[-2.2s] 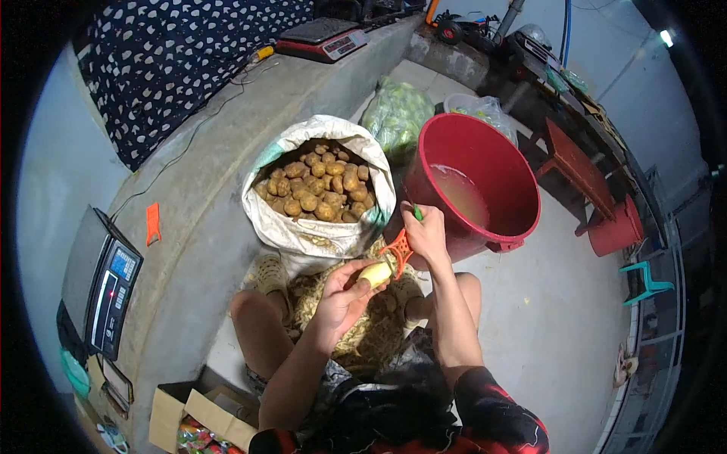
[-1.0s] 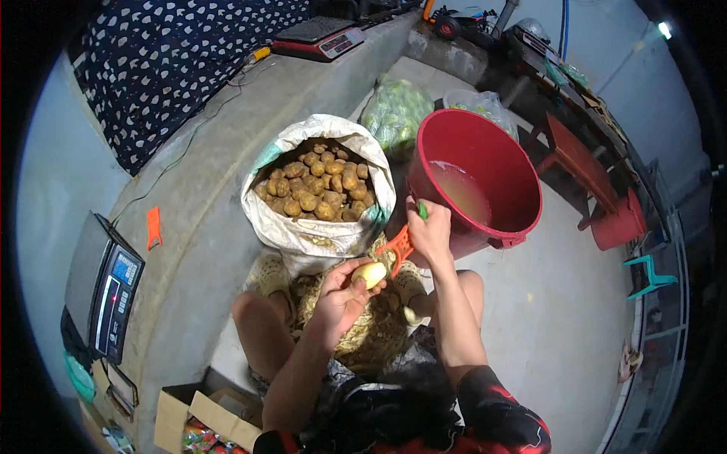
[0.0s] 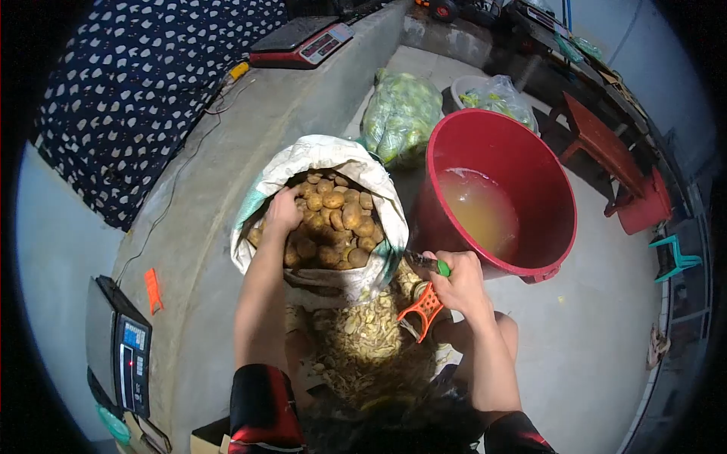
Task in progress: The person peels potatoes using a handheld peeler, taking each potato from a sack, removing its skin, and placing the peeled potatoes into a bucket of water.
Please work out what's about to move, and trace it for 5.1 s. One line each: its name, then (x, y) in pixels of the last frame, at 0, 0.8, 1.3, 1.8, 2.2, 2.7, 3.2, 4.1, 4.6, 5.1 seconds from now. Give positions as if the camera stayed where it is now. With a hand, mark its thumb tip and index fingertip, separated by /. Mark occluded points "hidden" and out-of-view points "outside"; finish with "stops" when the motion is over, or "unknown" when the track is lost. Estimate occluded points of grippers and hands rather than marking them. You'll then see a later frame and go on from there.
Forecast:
orange peeler: (423, 309) (424, 306) (395, 339) (397, 321) (403, 341) (411, 331) (410, 317) (408, 332) (408, 346) (404, 358)
green-handled knife: (429, 264) (445, 264) (413, 295) (418, 278) (425, 297) (432, 286) (434, 275) (427, 287) (425, 300) (421, 313)
oblong potato: (315, 314) (314, 303) (357, 387) (352, 395) (360, 399) (360, 402) stops
small round potato: hidden (335, 262) (375, 365) (368, 367) (368, 368) (371, 370) (372, 370) (379, 373) (380, 378) (382, 380)
left hand: (300, 208)/(299, 190) (324, 281)/(324, 245) (383, 380)/(377, 344) (373, 386)/(365, 351) (373, 388)/(367, 348) (376, 387)/(368, 350) (375, 386)/(366, 351) (379, 394)/(373, 359) stops
right hand: (431, 259)/(443, 273) (431, 264)/(441, 276) (407, 300)/(418, 304) (412, 287)/(417, 286) (414, 302)/(415, 302) (418, 294)/(424, 297) (422, 281)/(430, 286) (416, 293)/(424, 297) (414, 310)/(427, 310) (411, 317)/(424, 315)

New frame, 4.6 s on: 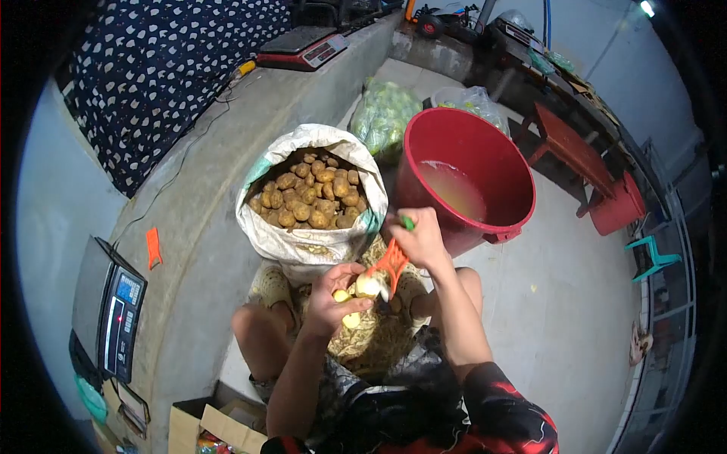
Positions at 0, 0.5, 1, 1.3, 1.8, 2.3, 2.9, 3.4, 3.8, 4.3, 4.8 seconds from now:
orange peeler: (390, 262) (387, 271) (402, 255) (395, 256) (402, 251) (397, 250) (392, 257) (393, 248) (378, 281) (372, 290) (380, 256)
green-handled knife: (402, 221) (399, 229) (412, 210) (404, 213) (418, 208) (415, 211) (412, 214) (414, 211) (377, 245) (368, 248) (400, 213)
oblong potato: (350, 318) (350, 318) (348, 317) (348, 318) (345, 317) (347, 319) (348, 317) (348, 314) (334, 304) stops
small round potato: (367, 286) (369, 289) (368, 289) (368, 290) (363, 284) (365, 288) (363, 283) (362, 280) (342, 266) (334, 264) (335, 274)
left hand: (369, 301)/(365, 272) (368, 303)/(365, 271) (369, 310)/(368, 276) (369, 309)/(362, 275) (361, 302)/(360, 268) (364, 305)/(365, 272) (362, 297)/(360, 267) (357, 293)/(359, 266) (340, 283)/(329, 254) (336, 282)/(325, 252) (339, 277)/(335, 251)
right hand: (393, 228)/(404, 232) (391, 232)/(402, 233) (404, 221)/(415, 225) (400, 223)/(408, 225) (408, 217)/(417, 222) (399, 220)/(408, 222) (395, 221)/(405, 226) (397, 218)/(408, 224) (377, 253)/(385, 249) (372, 258)/(381, 257) (384, 220)/(393, 233)

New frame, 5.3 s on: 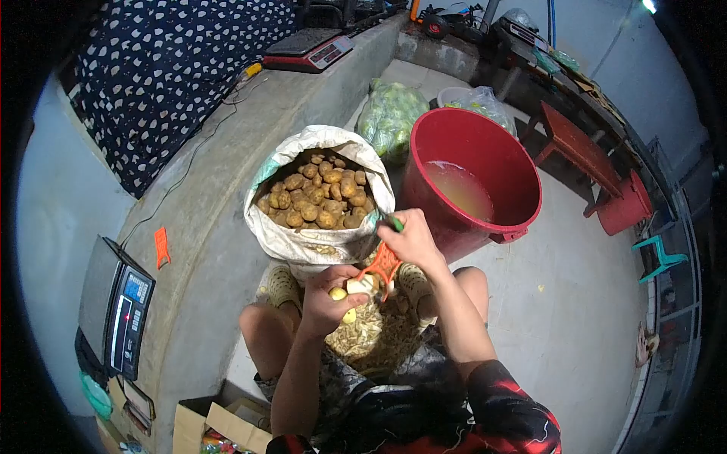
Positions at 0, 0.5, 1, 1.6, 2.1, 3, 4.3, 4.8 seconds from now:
orange peeler: (382, 266) (388, 267) (389, 266) (390, 270) (388, 269) (386, 258) (394, 253) (429, 244)
green-handled knife: (390, 221) (404, 224) (409, 227) (400, 225) (408, 227) (408, 216) (416, 210) (449, 199)
small round potato: (360, 286) (362, 285) (365, 285) (371, 289) (368, 281) (358, 275) (370, 285) (363, 271)
left hand: (365, 293)/(358, 275) (362, 290)/(365, 274) (364, 289)/(368, 273) (373, 294)/(371, 277) (363, 283)/(370, 271) (361, 283)/(353, 266) (370, 292)/(365, 272) (356, 273)/(365, 266)
right hand: (383, 225)/(398, 235) (389, 227)/(400, 234) (392, 220)/(400, 227) (394, 229)/(406, 232) (393, 232)/(403, 233) (388, 220)/(401, 236) (400, 214)/(411, 226) (419, 207)/(434, 222)

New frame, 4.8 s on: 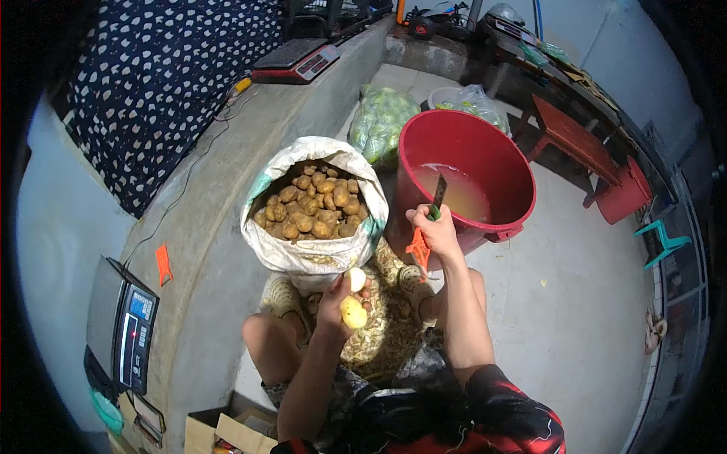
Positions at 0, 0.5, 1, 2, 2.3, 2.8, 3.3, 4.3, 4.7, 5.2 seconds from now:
orange peeler: (419, 249) (533, 243) (533, 243) (466, 232) (434, 240) (370, 295) (364, 291) (367, 292) (365, 294) (381, 268)
green-handled knife: (436, 203) (525, 215) (524, 215) (470, 198) (448, 200) (372, 261) (367, 256) (368, 256) (369, 254) (396, 226)
oblong potato: (353, 312) (445, 213) hidden hidden hidden hidden hidden hidden hidden hidden
small round potato: (356, 279) (452, 201) hidden hidden hidden hidden hidden hidden hidden hidden
large potato: hidden hidden hidden hidden (330, 201) (340, 252) (336, 260) (342, 266) (335, 264) (359, 282)
left hand: (348, 282)/(358, 274) (436, 188)/(452, 196) (327, 216)/(321, 212) (334, 220)/(326, 213) (322, 201)/(328, 188) (346, 272)/(335, 233) (344, 279)/(327, 246) (347, 279)/(335, 245) (345, 282)/(332, 250) (364, 301)/(360, 267)
right hand: (407, 212)/(423, 227) (518, 202)/(517, 224) (516, 204)/(516, 224) (446, 198)/(451, 215) (423, 208)/(435, 219) (370, 268)/(381, 264) (364, 263)/(377, 266) (363, 269)/(375, 272) (362, 264)/(373, 266) (383, 229)/(395, 235)

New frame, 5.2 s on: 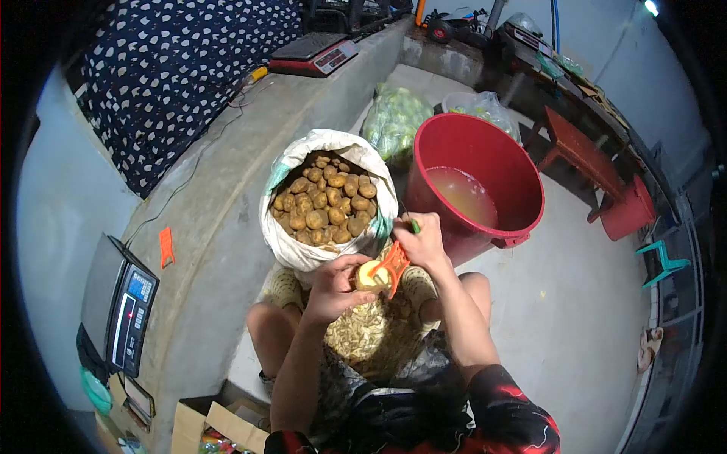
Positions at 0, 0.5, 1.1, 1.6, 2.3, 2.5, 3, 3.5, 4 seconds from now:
orange peeler: (392, 264) (399, 255) (391, 264) (400, 253) (399, 253) (399, 248) (401, 245) (395, 260) (393, 266)
green-handled knife: (410, 224) (427, 212) (419, 224) (433, 208) (430, 210) (429, 209) (430, 207) (422, 214) (421, 222)
right hand: (398, 226)/(408, 233) (407, 217)/(414, 225) (404, 222)/(412, 230) (409, 216)/(416, 227) (408, 217)/(412, 231) (410, 216)/(416, 228) (410, 214)/(417, 226) (404, 220)/(414, 229) (404, 225)/(416, 235)

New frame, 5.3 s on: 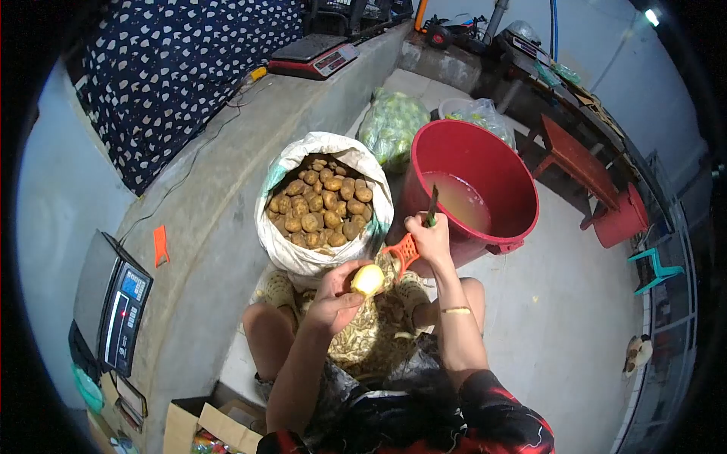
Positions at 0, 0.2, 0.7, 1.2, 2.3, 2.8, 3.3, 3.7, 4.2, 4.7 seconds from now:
orange peeler: (401, 252) (396, 257) (392, 267) (400, 248) (399, 264) (404, 254) (389, 270) (394, 252) (399, 250) (400, 250)
green-handled knife: (432, 211) (425, 214) (421, 222) (434, 214) (419, 219) (436, 215) (414, 225) (424, 219) (429, 215) (433, 215)
left hand: (368, 299)/(370, 261) (373, 299)/(369, 262) (373, 293)/(367, 258) (350, 276)/(368, 253) (373, 297)/(373, 272) (348, 279)/(367, 260) (370, 292)/(354, 264) (369, 291)/(357, 269) stops
right hand: (410, 221)/(416, 232) (407, 222)/(415, 233) (403, 228)/(411, 239) (416, 218)/(423, 231) (403, 229)/(411, 237) (415, 219)/(424, 233) (396, 233)/(406, 243) (408, 220)/(416, 232) (412, 218)/(420, 230) (414, 219)/(420, 230)

